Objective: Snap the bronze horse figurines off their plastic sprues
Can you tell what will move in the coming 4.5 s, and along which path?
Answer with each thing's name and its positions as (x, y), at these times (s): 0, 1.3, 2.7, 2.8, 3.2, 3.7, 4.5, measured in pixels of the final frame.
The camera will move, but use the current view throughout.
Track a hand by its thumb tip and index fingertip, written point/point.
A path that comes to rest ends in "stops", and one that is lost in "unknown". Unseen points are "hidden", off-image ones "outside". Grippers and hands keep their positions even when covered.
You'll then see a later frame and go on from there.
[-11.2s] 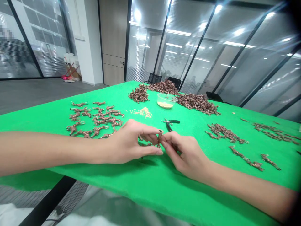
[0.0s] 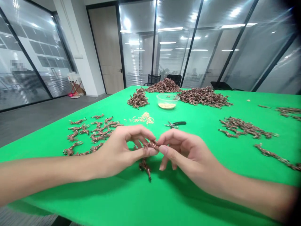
bronze horse figurine: (152, 146) (156, 154) (156, 158) (156, 158) (155, 154) (155, 154) (155, 147)
left hand: (158, 154)/(157, 144) (162, 166)/(164, 158) (167, 172)/(165, 169) (167, 171)/(165, 170) (167, 170)/(164, 171) (166, 176)/(165, 170) (155, 157)/(161, 144)
right hand: (159, 148)/(158, 149) (166, 159)/(160, 155) (168, 170)/(160, 158) (169, 172)/(159, 158) (166, 169)/(161, 155) (164, 160)/(160, 152) (163, 148)/(160, 149)

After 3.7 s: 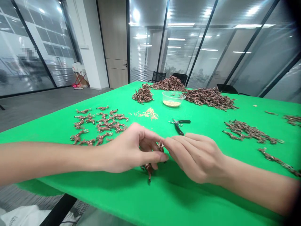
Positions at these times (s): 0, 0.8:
bronze horse figurine: (161, 147) (162, 140)
left hand: (172, 168)/(170, 163) (160, 150)/(168, 138)
right hand: (170, 153)/(166, 145) (169, 142)/(167, 143)

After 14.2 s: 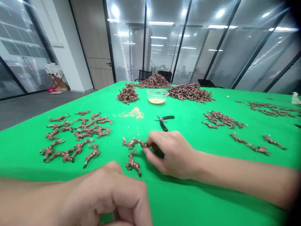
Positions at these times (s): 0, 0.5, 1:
bronze horse figurine: (145, 145) (149, 136) (151, 136)
right hand: (147, 149)/(150, 150) (148, 141)/(154, 143) (149, 141)/(159, 144)

